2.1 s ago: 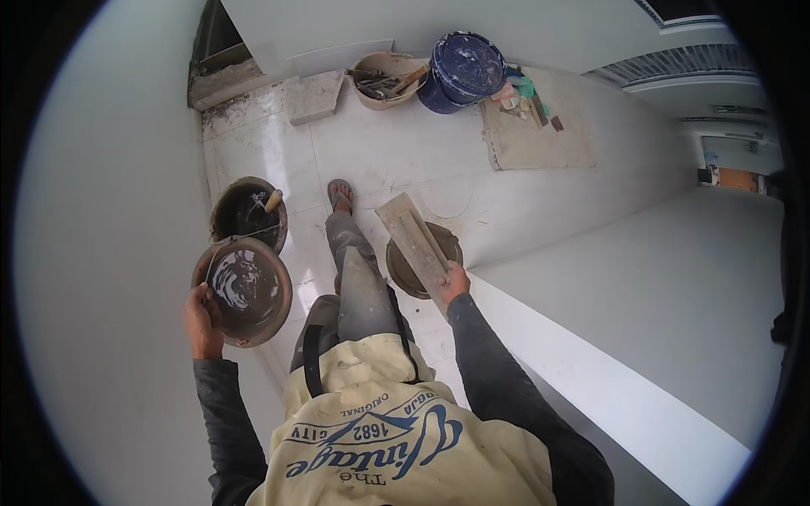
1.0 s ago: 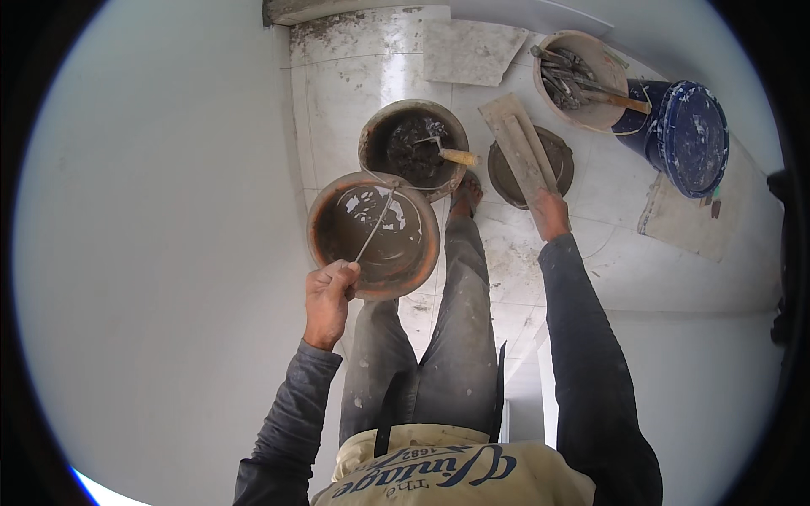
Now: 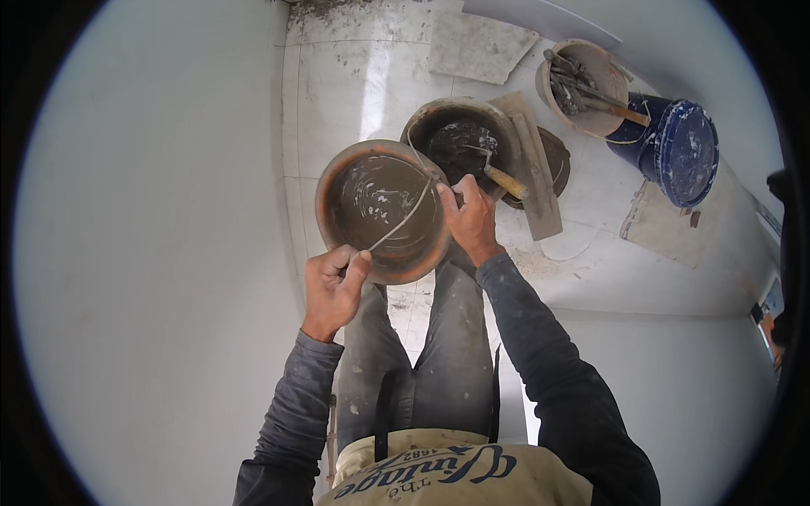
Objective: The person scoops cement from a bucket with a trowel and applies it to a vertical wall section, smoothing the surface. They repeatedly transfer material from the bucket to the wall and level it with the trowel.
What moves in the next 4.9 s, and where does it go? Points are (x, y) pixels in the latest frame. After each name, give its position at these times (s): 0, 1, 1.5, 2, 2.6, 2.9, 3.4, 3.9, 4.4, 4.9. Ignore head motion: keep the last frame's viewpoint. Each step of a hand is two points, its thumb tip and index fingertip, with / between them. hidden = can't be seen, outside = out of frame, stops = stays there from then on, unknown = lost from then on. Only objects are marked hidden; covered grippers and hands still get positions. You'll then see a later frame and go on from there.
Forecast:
orange-brown water bucket: (385, 211) (359, 176) (366, 177) (368, 174) (379, 195) (380, 197) (372, 198) (367, 197) (359, 203) (418, 243)
bucket of dark mortar: (458, 149) (420, 124) (429, 126) stops
steel trowel with yellow wooden handle: (489, 168) (444, 135) (456, 133) stops
left hand: (367, 250)/(353, 276) (362, 203)/(355, 224) (375, 219)/(379, 220) (337, 210)/(325, 200) (358, 236)/(357, 226) (360, 238)/(360, 230) (347, 230)/(350, 221) (336, 215)/(339, 206) (323, 219)/(326, 209) (371, 252)/(375, 243)
right hand: (446, 185)/(462, 191) (425, 158)/(427, 156) (398, 186)/(386, 191) (394, 189)/(379, 194) (399, 182)/(384, 189) (397, 185)/(393, 196) (346, 216)/(340, 224) (405, 192)/(414, 178) (382, 199)/(385, 201) (408, 281)/(399, 284)

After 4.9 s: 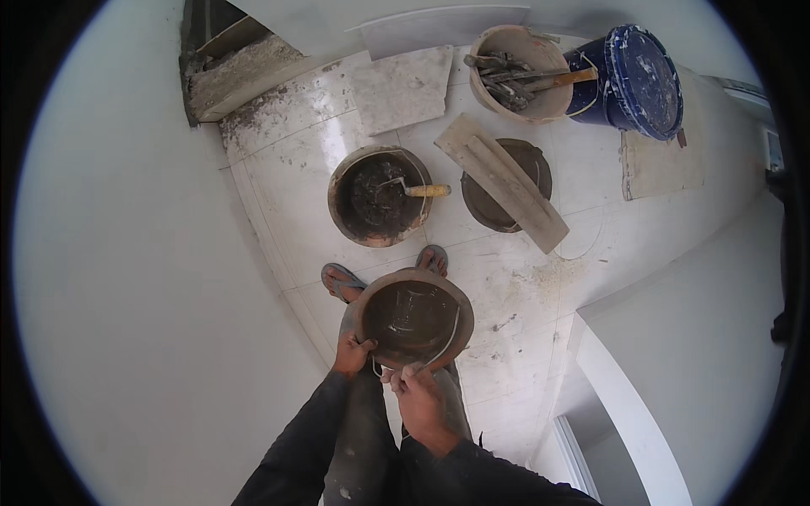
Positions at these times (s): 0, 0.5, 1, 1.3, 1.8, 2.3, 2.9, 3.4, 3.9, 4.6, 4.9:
orange-brown water bucket: (413, 320) (495, 283) (506, 285) (505, 284) (497, 286) stops
clear plastic cup: hidden hidden hidden hidden hidden (508, 299) (447, 212) (240, 74) (208, 83) (213, 90) (212, 93)
left hand: (374, 341)/(375, 331) (390, 322)/(384, 308) (336, 356)/(331, 344) (340, 371)/(337, 358) (349, 390)/(345, 378) (346, 388)/(341, 375) (348, 374)/(332, 348) (287, 304)/(281, 279) (264, 284)/(267, 269) (253, 284)/(260, 270) (251, 278)/(257, 266)
right hand: (409, 370)/(401, 375) (500, 316)/(494, 322) (521, 315)/(513, 318) (539, 298)/(542, 291) (493, 278)/(497, 274) (504, 316)/(505, 313) (469, 248)/(465, 242) (252, 76)/(253, 74) (215, 82)/(218, 81) (214, 85)/(221, 84) (215, 92)/(222, 94)

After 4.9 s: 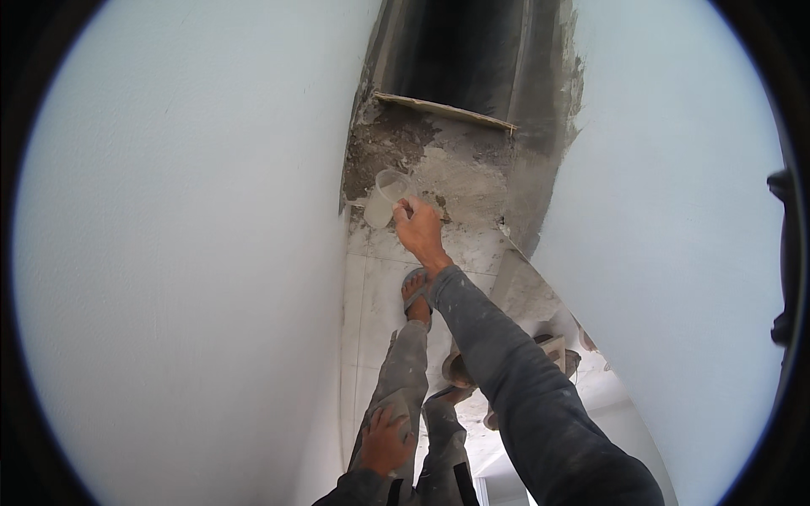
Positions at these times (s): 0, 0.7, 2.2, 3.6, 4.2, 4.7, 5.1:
clear plastic cup: (389, 197) (398, 187) (456, 253) hidden (519, 425) (535, 409) (449, 296)
left hand: (412, 435)/(406, 417) (413, 434)/(406, 417) (418, 439)/(410, 423) (402, 447)/(400, 435) (405, 445)/(400, 433) (413, 445)/(407, 431) (414, 437)/(408, 422)
right hand: (397, 205)/(400, 206) (401, 195)/(405, 191) (467, 281)/(467, 274) (506, 392)/(509, 391) (514, 434)/(515, 431) (526, 427)/(527, 423) (453, 322)/(451, 316)

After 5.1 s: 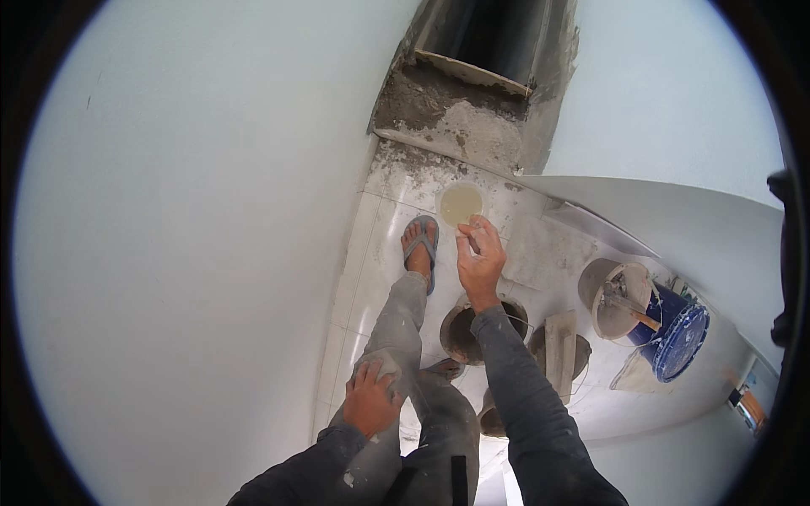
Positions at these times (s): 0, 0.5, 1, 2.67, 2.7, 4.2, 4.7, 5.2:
clear plastic cup: (461, 205) (405, 122) (398, 113) (413, 115) (411, 113) (441, 146) (468, 122) (474, 338)
left hand: (397, 395)/(393, 376) (394, 380)/(391, 363) (393, 374)/(389, 357) (393, 370)/(391, 352) (393, 370)/(391, 352) (393, 366)/(390, 351) (386, 369)/(384, 353) (379, 393)/(381, 379)
right hand: (463, 237)/(461, 228) (408, 134)/(407, 135) (387, 129)/(389, 129) (423, 114)/(424, 115) (419, 109)/(420, 110) (442, 157)/(443, 159) (491, 129)/(483, 135) (477, 360)/(481, 355)

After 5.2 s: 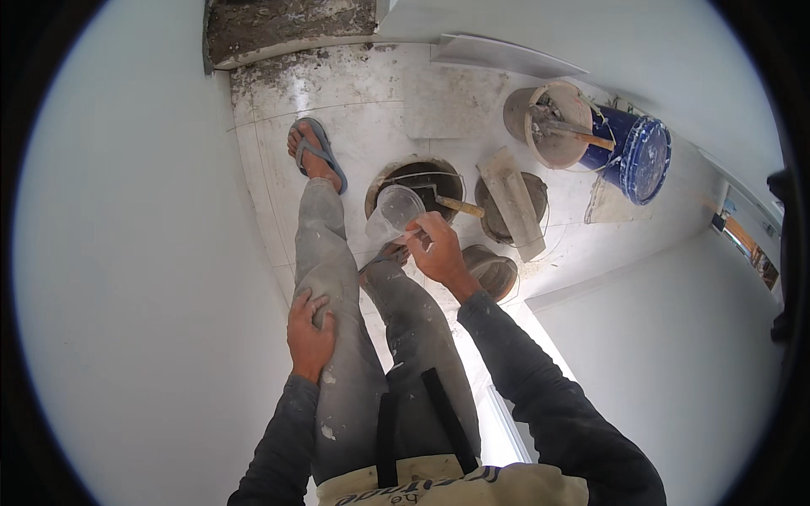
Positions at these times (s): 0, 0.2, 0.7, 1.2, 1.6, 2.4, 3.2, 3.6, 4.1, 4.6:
bucket of dark mortar: (415, 195) (415, 195) (415, 195) (415, 195) (415, 195) (409, 194) (395, 176) (403, 187) (400, 191) (396, 185)
steel trowel with yellow wooden handle: (438, 199) (438, 199) (438, 199) (438, 199) (438, 199) (433, 194) (417, 170) (412, 189) (414, 205) (419, 179)
clear plastic cup: (395, 214) (478, 285) (488, 290) hidden hidden hidden hidden hidden hidden hidden
left hand: (328, 315)/(323, 300) (320, 327)/(320, 316) (327, 277)/(329, 266) (331, 259)/(333, 246) (414, 177)/(413, 161) (372, 201)/(376, 168) (362, 172)/(368, 145) (380, 182)/(384, 159) (385, 190)/(389, 167) (385, 178)/(386, 158)
right hand: (409, 235)/(411, 228) (471, 290)/(474, 286) (484, 294)/(486, 291) (470, 270)/(473, 259) (456, 203)/(466, 191) (439, 206)/(444, 198) (431, 188)/(429, 170) (420, 204)/(422, 192) (423, 222)/(422, 210) (431, 202)/(422, 183)

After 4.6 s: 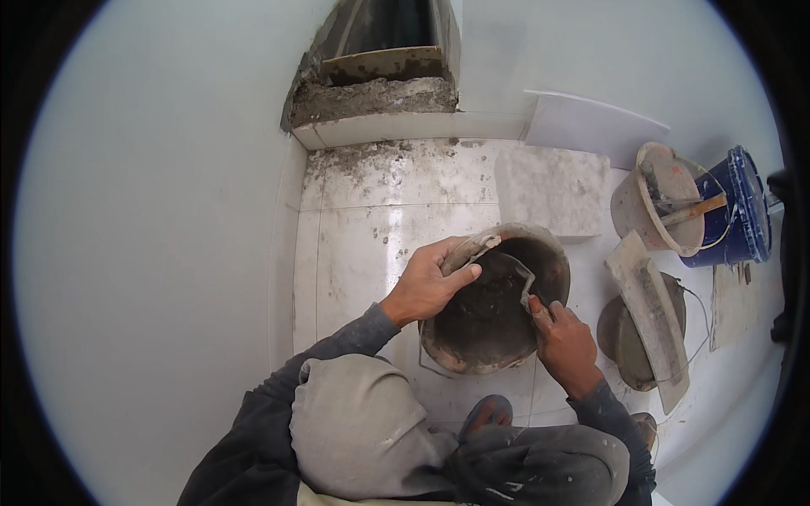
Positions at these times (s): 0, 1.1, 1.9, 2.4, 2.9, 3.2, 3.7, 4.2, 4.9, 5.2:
bucket of dark mortar: (494, 299) (504, 302) (512, 303) (513, 304) (511, 303) (504, 299) (500, 293) (517, 300) (532, 306) (531, 308)
steel trowel with yellow wooden handle: (526, 295) (483, 337) (541, 332) (544, 328) (497, 344) (502, 348) (530, 329) (540, 335) (511, 339) (506, 346)
left hand: (478, 271)/(479, 247) (472, 269)/(472, 244) (493, 268)/(492, 246) (497, 272)/(495, 250) (497, 274)/(499, 249) (490, 267)/(491, 243) (460, 278)/(471, 241) (500, 263)/(499, 242) (508, 264)/(506, 241) (512, 273)/(514, 251)
right hand: (544, 333)/(532, 300) (502, 363)/(496, 369) (553, 368)/(551, 340) (554, 356)/(554, 338) (512, 369)/(517, 377) (521, 372)/(513, 365) (549, 355)/(548, 341) (554, 373)/(552, 348) (521, 368)/(521, 366) (524, 372)/(515, 370)

